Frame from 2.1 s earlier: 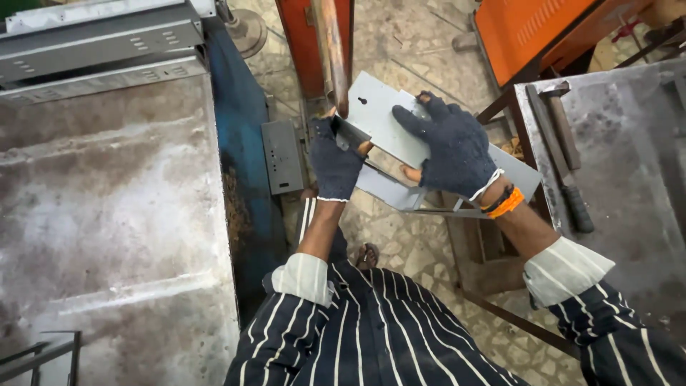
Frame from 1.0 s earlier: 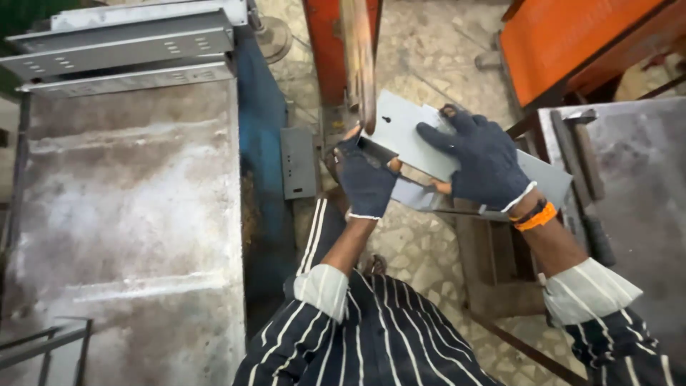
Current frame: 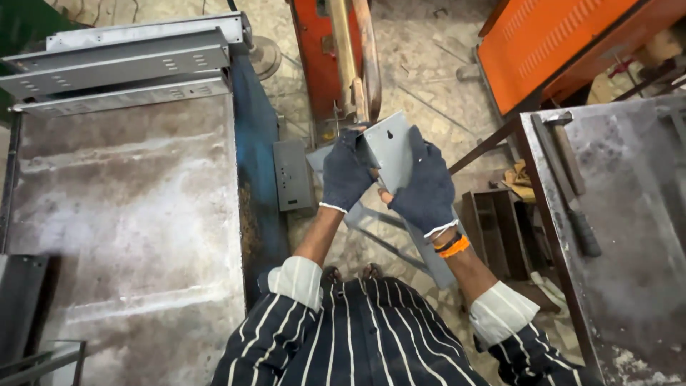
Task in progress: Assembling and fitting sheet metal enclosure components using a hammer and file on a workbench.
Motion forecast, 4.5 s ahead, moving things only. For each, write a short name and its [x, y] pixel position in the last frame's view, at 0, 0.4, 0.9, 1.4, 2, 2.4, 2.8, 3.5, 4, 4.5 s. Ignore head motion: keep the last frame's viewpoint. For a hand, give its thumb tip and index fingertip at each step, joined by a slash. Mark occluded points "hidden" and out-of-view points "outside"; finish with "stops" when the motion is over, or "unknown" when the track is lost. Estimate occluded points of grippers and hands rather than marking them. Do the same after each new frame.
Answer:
grey sheet metal enclosure frame: [402, 198] [434, 216] [423, 234] [381, 202] [344, 212] [376, 210] [402, 217] [387, 213] [343, 244] [333, 239]
small flat metal strip: hidden hidden [343, 161] [310, 151] [401, 175] [417, 175] [457, 184] [343, 139] [339, 168] [303, 165]
left hand: [377, 165]/[365, 130] [382, 191]/[366, 147] [347, 195]/[348, 185] [300, 163]/[305, 172] [379, 203]/[374, 186] [386, 205]/[393, 177] [430, 202]/[438, 184] [333, 147]/[331, 163] [331, 179]/[335, 194] [297, 177]/[305, 193]
right hand: [382, 192]/[420, 130] [399, 209]/[431, 141] [377, 215]/[399, 155] [407, 237]/[451, 151] [390, 231]/[396, 206] [424, 240]/[437, 230] [412, 227]/[416, 221] [437, 231]/[444, 218] [417, 226]/[411, 207] [400, 200]/[392, 180]

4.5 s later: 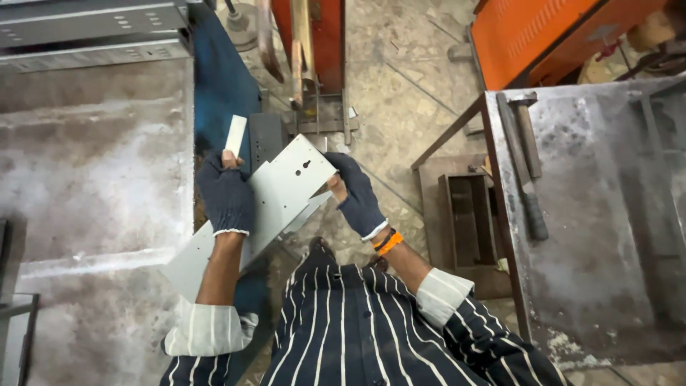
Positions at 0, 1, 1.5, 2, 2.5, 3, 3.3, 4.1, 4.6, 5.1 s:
grey sheet metal enclosure frame: [263, 212] [252, 136] [256, 139] [255, 134] [268, 131] [269, 116] [270, 119] [261, 137] stops
hammer with wooden handle: [527, 134] [527, 134] [527, 134] [527, 134] [528, 112] [536, 117] [540, 109] [348, 134] [337, 129] [327, 128]
small flat metal strip: [235, 136] [220, 59] [232, 61] [222, 67] [234, 67] [245, 56] [248, 54] [237, 68] [229, 67] [229, 60]
left hand: [227, 149]/[239, 166] [211, 72]/[224, 88] [219, 73]/[230, 93] [217, 78]/[228, 89] [229, 93]/[239, 77] [262, 68]/[248, 71] [265, 68]/[248, 75] [256, 79]/[247, 89] stops
right hand: [330, 177]/[329, 156] [285, 120]/[312, 64] [287, 119]/[310, 59] [295, 111]/[314, 59] [510, 125]/[525, 119] [531, 129]/[543, 136] [533, 119]/[548, 118] [344, 103]/[334, 110] [325, 100]/[321, 106] [317, 96]/[313, 100]

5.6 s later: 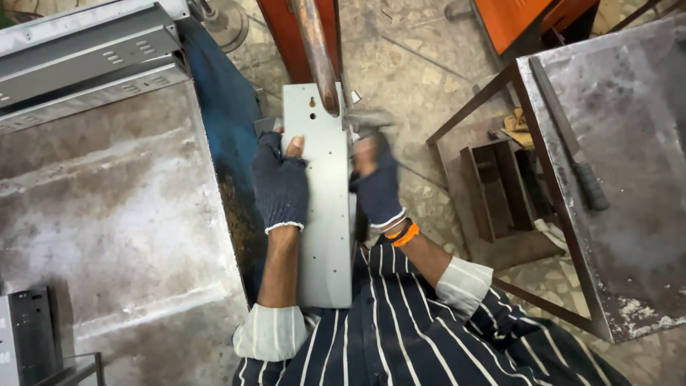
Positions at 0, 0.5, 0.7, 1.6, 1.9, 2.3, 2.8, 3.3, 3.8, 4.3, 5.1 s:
grey sheet metal enclosure frame: [322, 196] [322, 197] [324, 197] [322, 195] [324, 196] [325, 194] [321, 199] [337, 193] [328, 190] [335, 182] [328, 210]
hammer with wooden handle: [364, 159] [377, 153] [369, 154] [375, 156] [371, 156] [394, 133] [477, 160] [577, 97] [562, 81] [578, 99] [578, 99]
small flat metal strip: [267, 125] [267, 129] [265, 129] hidden hidden hidden hidden hidden hidden [275, 135] [355, 168]
left hand: [299, 139]/[283, 126] [297, 140]/[285, 133] [298, 140]/[281, 128] [300, 136]/[288, 130] [303, 136]/[293, 133] [303, 136]/[293, 136] [313, 135]/[294, 128] [312, 140]/[297, 145] [293, 146]/[274, 147] [272, 153]/[269, 149] [315, 159]/[304, 142]
right hand: [371, 141]/[370, 139] [367, 141]/[365, 136] [364, 140]/[361, 131] [374, 143]/[367, 144] [370, 142]/[366, 135] [387, 101]/[389, 114] [464, 166]/[466, 170] [557, 120]/[562, 105] [573, 115]/[576, 108] [401, 192]/[392, 179] [360, 165]/[357, 164]

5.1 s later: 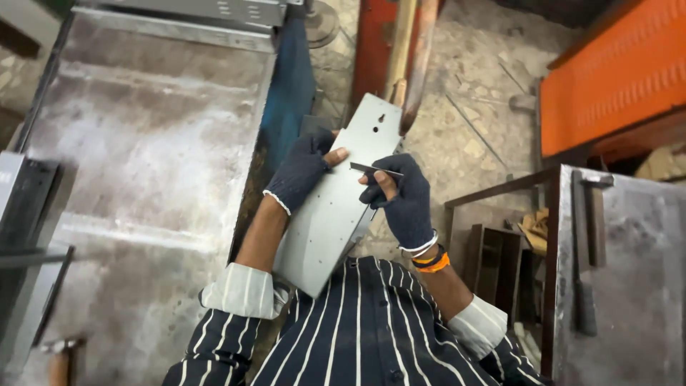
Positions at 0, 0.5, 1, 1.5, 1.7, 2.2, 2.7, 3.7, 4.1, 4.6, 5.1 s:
grey sheet metal enclosure frame: [334, 198] [343, 192] [341, 191] [344, 190] [344, 191] [340, 187] [326, 174] [326, 175] [330, 183] stops
small flat metal strip: [375, 170] [428, 132] [412, 123] [416, 122] [415, 122] [411, 114] [411, 123] [408, 134] [407, 132] hidden hidden
left hand: [345, 149]/[342, 132] [354, 142]/[353, 148] [348, 136]/[344, 145] [351, 137]/[341, 151] [352, 138]/[342, 153] [352, 133]/[347, 141] [347, 122]/[347, 125] [349, 130]/[336, 135] [349, 138]/[340, 139] stops
right hand: [380, 170]/[378, 169] [428, 134]/[428, 123] [410, 123]/[410, 112] [405, 122]/[406, 111] [400, 116]/[406, 104] [403, 117]/[403, 99] [401, 125]/[400, 109] [401, 132]/[401, 119] [394, 143]/[401, 125] [371, 150]/[404, 119] [373, 155]/[403, 124]

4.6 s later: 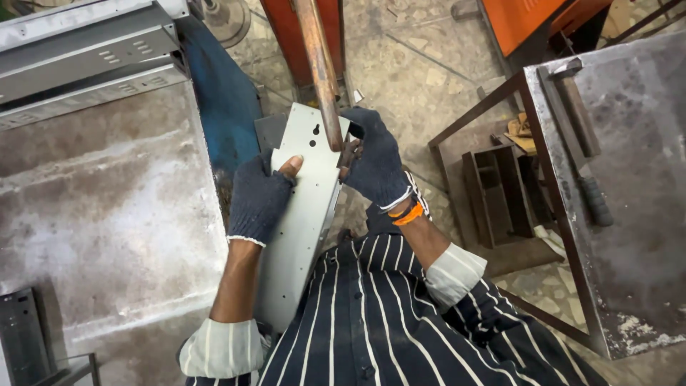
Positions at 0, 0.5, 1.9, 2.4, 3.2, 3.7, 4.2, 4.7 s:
grey sheet metal enclosure frame: [303, 214] [304, 214] [303, 197] [252, 190] [254, 182] [285, 230] [317, 272] [406, 274]
small flat metal strip: hidden hidden hidden hidden hidden hidden [407, 222] [509, 194]
left hand: [299, 160]/[291, 167] [299, 160]/[289, 165] [306, 144]/[291, 157] [291, 120]/[265, 141] [285, 113]/[264, 136] [285, 153]/[280, 190] [303, 194]/[297, 239] [416, 203]/[390, 244]
right hand: [329, 159]/[348, 115] [334, 163]/[349, 120] [343, 147]/[359, 105] [339, 176]/[348, 138] [350, 171]/[345, 133] [380, 184]/[381, 174] [408, 222]/[411, 218] [516, 209]/[509, 209]

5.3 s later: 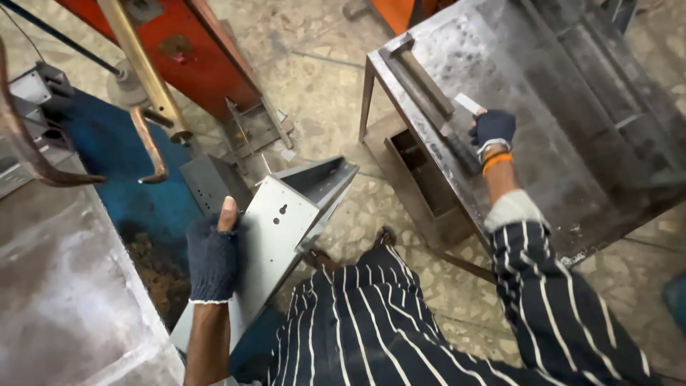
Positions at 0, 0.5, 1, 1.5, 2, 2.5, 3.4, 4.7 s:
grey sheet metal enclosure frame: [263, 252] [290, 245] [281, 241] [246, 235] [236, 219] [250, 203] [280, 178] [242, 227]
hammer with wooden handle: [421, 77] [421, 77] [421, 77] [421, 77] [421, 77] [421, 77] [398, 68] [360, 129]
small flat metal strip: [468, 104] [454, 116] stops
left hand: [232, 203]/[228, 244] [242, 216]/[242, 255] [177, 266]/[194, 299] [43, 341]/[78, 310] [248, 230]/[237, 219] [282, 214]/[261, 195] [249, 199]/[231, 221] [238, 201]/[209, 219]
right hand: [477, 111]/[470, 119] [416, 159]/[420, 150] [342, 190]/[342, 181] [283, 205]/[277, 198] [267, 212]/[254, 206] [266, 201]/[278, 184] [410, 86]/[420, 83] [352, 145]/[347, 118]

